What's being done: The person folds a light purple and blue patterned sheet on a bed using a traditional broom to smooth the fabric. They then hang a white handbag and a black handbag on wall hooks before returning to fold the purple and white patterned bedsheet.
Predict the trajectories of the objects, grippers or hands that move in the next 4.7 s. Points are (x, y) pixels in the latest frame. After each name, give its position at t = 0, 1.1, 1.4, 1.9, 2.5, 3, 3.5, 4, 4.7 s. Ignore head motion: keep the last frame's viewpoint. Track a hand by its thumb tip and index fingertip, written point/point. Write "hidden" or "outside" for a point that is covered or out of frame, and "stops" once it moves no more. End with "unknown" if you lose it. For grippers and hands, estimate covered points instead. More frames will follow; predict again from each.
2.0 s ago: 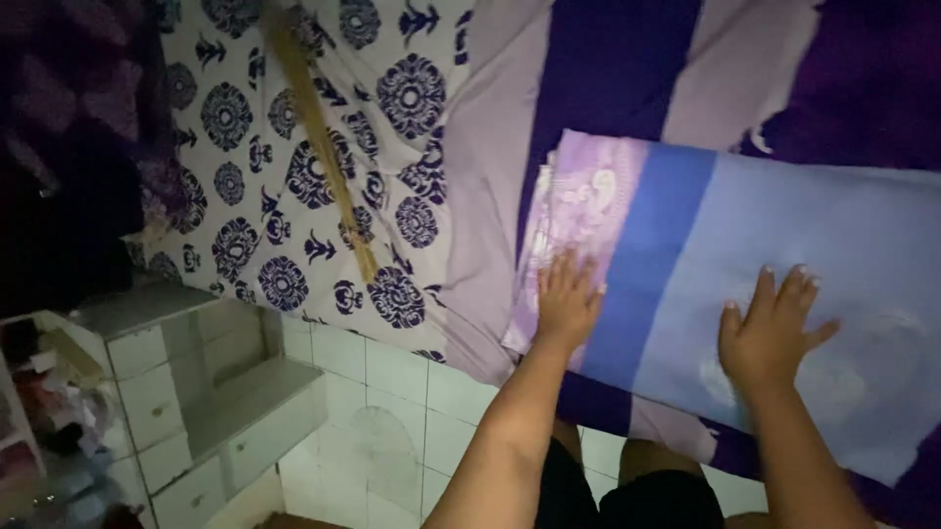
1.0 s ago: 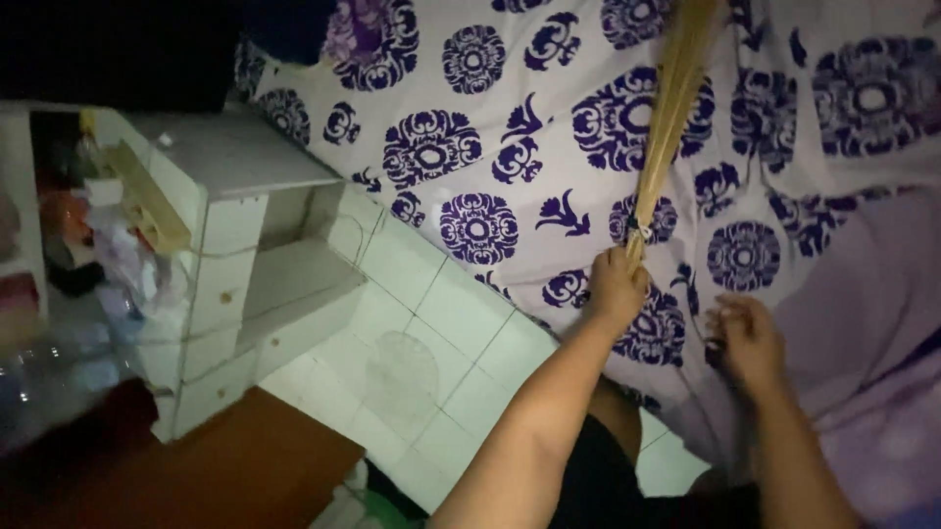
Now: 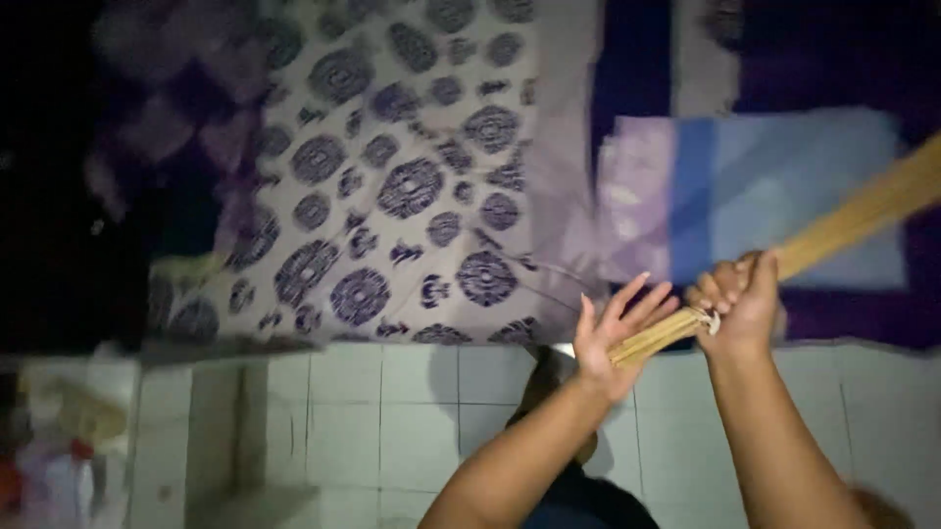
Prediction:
straw stick broom: (831, 235) (692, 181) (660, 248) (719, 210) (745, 215) (732, 211) (695, 210) (701, 131) (719, 113)
light purple and blue patterned sheet: (750, 201) (750, 201) (750, 201) (750, 201) (750, 201) (750, 201) (750, 201) (777, 152) (774, 161)
left hand: (582, 295)/(644, 277) (561, 312)/(565, 310) (579, 271)/(582, 265) (597, 280)/(604, 274) (639, 291)/(648, 281) (599, 301)/(604, 289) (593, 293)/(589, 290) (616, 267)/(612, 277) (682, 259)/(680, 260)
right hand: (770, 247)/(743, 274) (634, 313)/(641, 319) (636, 302)/(636, 302) (676, 300)/(675, 298) (710, 290)/(690, 284) (683, 306)/(695, 307) (664, 331)/(675, 330) (693, 242)/(700, 240) (697, 212)/(704, 207)

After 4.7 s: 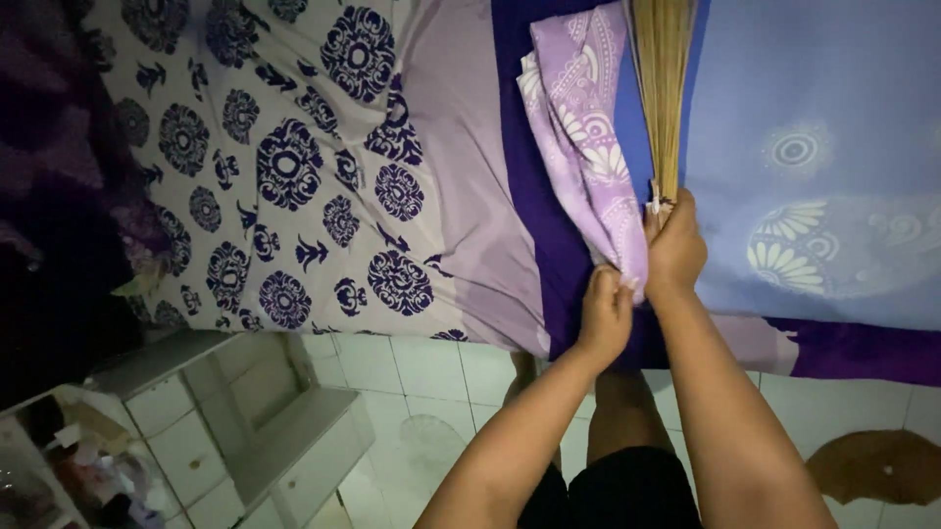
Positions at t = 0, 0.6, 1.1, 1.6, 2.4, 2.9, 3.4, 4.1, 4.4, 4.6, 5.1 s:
straw stick broom: (663, 66) (772, 124) (654, 201) (710, 204) (674, 198) (665, 164) (645, 193) (832, 152) (643, 182) (865, 147) (847, 151)
light purple and blue patterned sheet: (779, 162) (742, 153) (747, 177) (778, 152) stops
left hand: (626, 284)/(619, 288) (522, 280)/(521, 278) (508, 289)/(513, 284) (533, 282)/(534, 242) (615, 289)/(613, 246) (601, 269)/(612, 237) (545, 221)/(513, 210) (530, 251)/(520, 247) (641, 263)/(636, 221) (668, 257)/(669, 210) (670, 259)/(660, 209)
right hand: (656, 209)/(675, 192) (750, 304)/(772, 287) (692, 365)/(713, 347) (697, 382)/(715, 371) (764, 383)/(779, 372) (796, 333)/(803, 329) (743, 362)/(753, 349) (855, 344)/(867, 343) (756, 350)/(769, 328) (847, 344)/(863, 346) (862, 347)/(870, 356)

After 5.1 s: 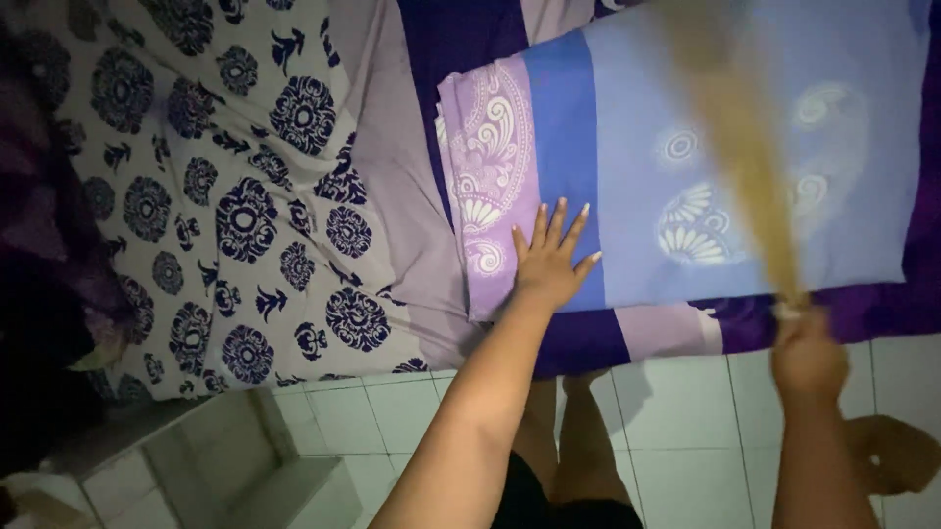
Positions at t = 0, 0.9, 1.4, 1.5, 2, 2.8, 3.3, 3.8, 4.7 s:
straw stick broom: (740, 147) (578, 196) (650, 194) (737, 207) (782, 244) (818, 225) (837, 250) (879, 247) outside
light purple and blue patterned sheet: (679, 162) (679, 162) (679, 162) (679, 162) (679, 162) (679, 162) (679, 162) (679, 162) (664, 129)
left hand: (598, 252)/(583, 209) (577, 269)/(557, 220) (582, 262)/(558, 216) (582, 259)/(558, 216) (570, 272)/(553, 223) (569, 305)/(540, 238) (572, 306)/(537, 237) (572, 297)/(538, 239) (496, 227)/(499, 206)
right hand: (795, 318)/(807, 327) (731, 312)/(745, 323) (769, 328)/(778, 328) (784, 330)/(788, 332) (776, 360)/(794, 353) (805, 369)/(818, 373) (809, 370)/(826, 369) (839, 374)/(856, 365) (791, 221)/(833, 190)

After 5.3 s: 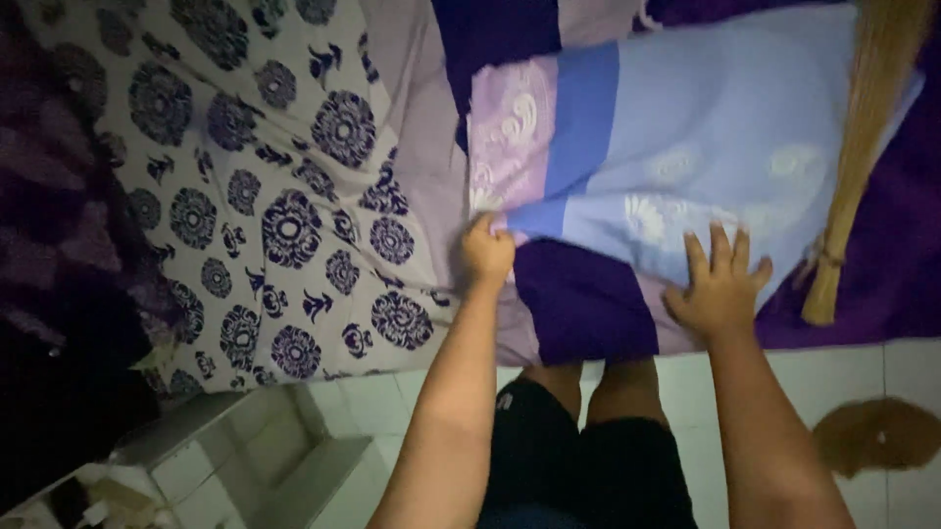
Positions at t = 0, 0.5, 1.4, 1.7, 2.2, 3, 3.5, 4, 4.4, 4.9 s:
straw stick broom: (863, 140) (863, 140) outside outside (807, 114) (599, 90) (577, 129) (646, 155) (587, 180) (609, 172)
light purple and blue patterned sheet: (684, 147) (694, 196) (635, 110) stops
left hand: (499, 235)/(498, 215) (433, 215)/(425, 222) (575, 235)/(568, 192) (536, 245)/(499, 237) (630, 278)/(648, 277) (520, 247)/(530, 247) (511, 236)/(513, 233) (512, 247)/(546, 271) (500, 242)/(510, 246) (490, 229)/(492, 224)
right hand: (666, 292)/(690, 233) (908, 194)/(923, 145) (829, 247)/(921, 243) (855, 252)/(868, 242) (748, 233)/(770, 201) (695, 217)/(709, 209) (705, 246)/(719, 235) (741, 277)/(758, 277) (693, 302)/(715, 298) (701, 300)/(716, 286)

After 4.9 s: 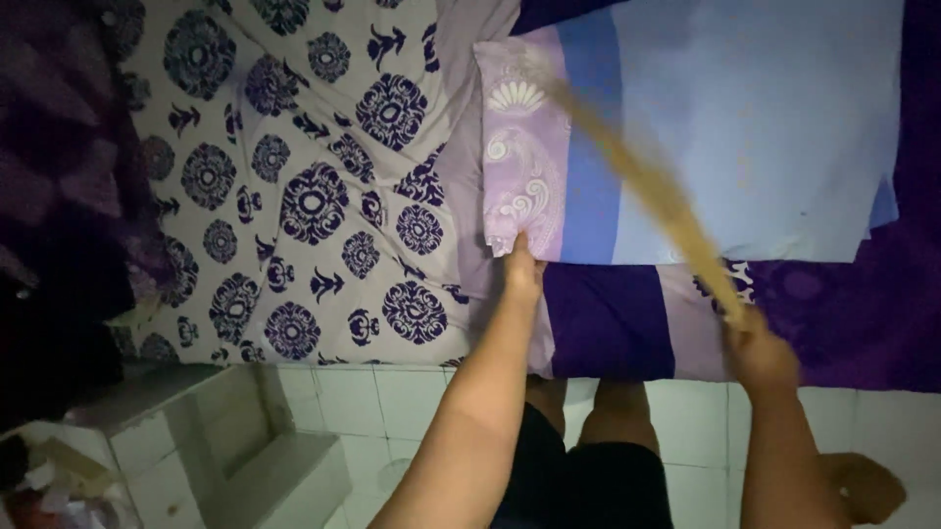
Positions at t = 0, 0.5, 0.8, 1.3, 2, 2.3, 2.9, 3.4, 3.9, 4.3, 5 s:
straw stick broom: (654, 188) (787, 135) outside outside outside outside (685, 135) (783, 138) (804, 74) (858, 56) (625, 182)
light purple and blue patterned sheet: (691, 135) (691, 135) (705, 125) (752, 121) (771, 117) (765, 123) (713, 119) stops
left hand: (524, 229)/(524, 225) (511, 245)/(509, 253) (556, 210)/(545, 200) (792, 265)/(829, 223) (717, 225)/(683, 182) (704, 226)/(682, 231) (635, 213)/(617, 180) (635, 244)/(644, 242) (667, 249)/(653, 215) (682, 252)/(644, 211) (666, 237)/(652, 220)
right hand: (732, 322)/(746, 312) (800, 291)/(812, 300) (870, 293)/(896, 295) (835, 187)/(826, 172) (938, 201)/outside (853, 285)/(881, 266) (756, 286)/(770, 270) (836, 258)/(856, 268) (826, 193)/(838, 206) (892, 199)/(913, 212) (761, 265)/(780, 260)

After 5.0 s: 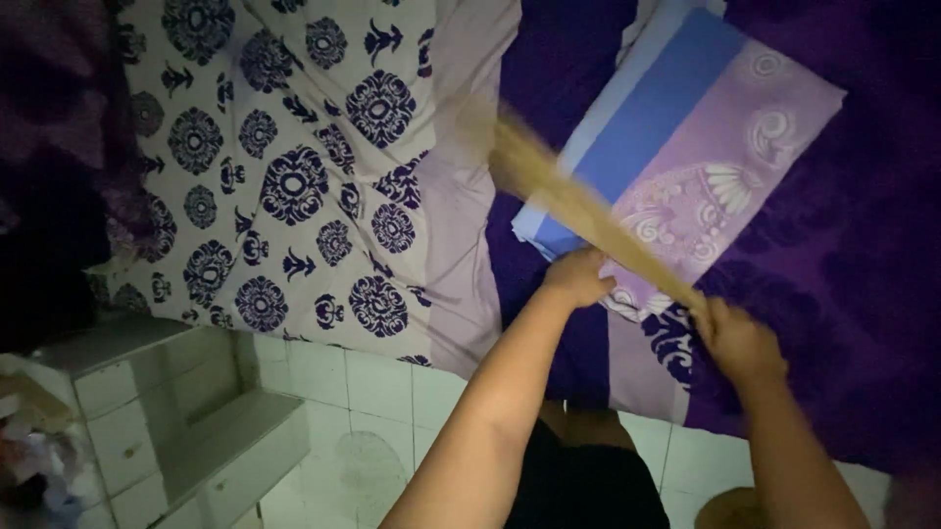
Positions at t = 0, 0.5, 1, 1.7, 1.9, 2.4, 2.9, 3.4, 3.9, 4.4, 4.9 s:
straw stick broom: (588, 217) (586, 221) (612, 216) (729, 147) (646, 174) (858, 187) (831, 195) (843, 169) (858, 171) (668, 164) (676, 163)
light purple and blue patterned sheet: (679, 165) (679, 165) (679, 165) (679, 165) (679, 165) (695, 164) (686, 178) (663, 71) (671, 143) (670, 151) (670, 151)
left hand: (613, 279)/(606, 259) (602, 285)/(601, 255) (608, 283)/(600, 253) (612, 275)/(601, 222) (612, 272)/(604, 222) (587, 172)/(561, 143) (624, 166)/(602, 137) (608, 92)/(632, 24) (627, 265)/(652, 223) (578, 261)/(575, 229) (571, 271)/(572, 231)
right hand: (697, 318)/(716, 315) (694, 318)/(715, 320) (724, 314)/(743, 317) (754, 264)/(771, 278) (750, 285)/(772, 291) (781, 300)/(795, 309) (762, 290)/(784, 291) (753, 295)/(765, 310) (781, 292)/(790, 302) (746, 301)/(764, 311) (739, 296)/(758, 296)

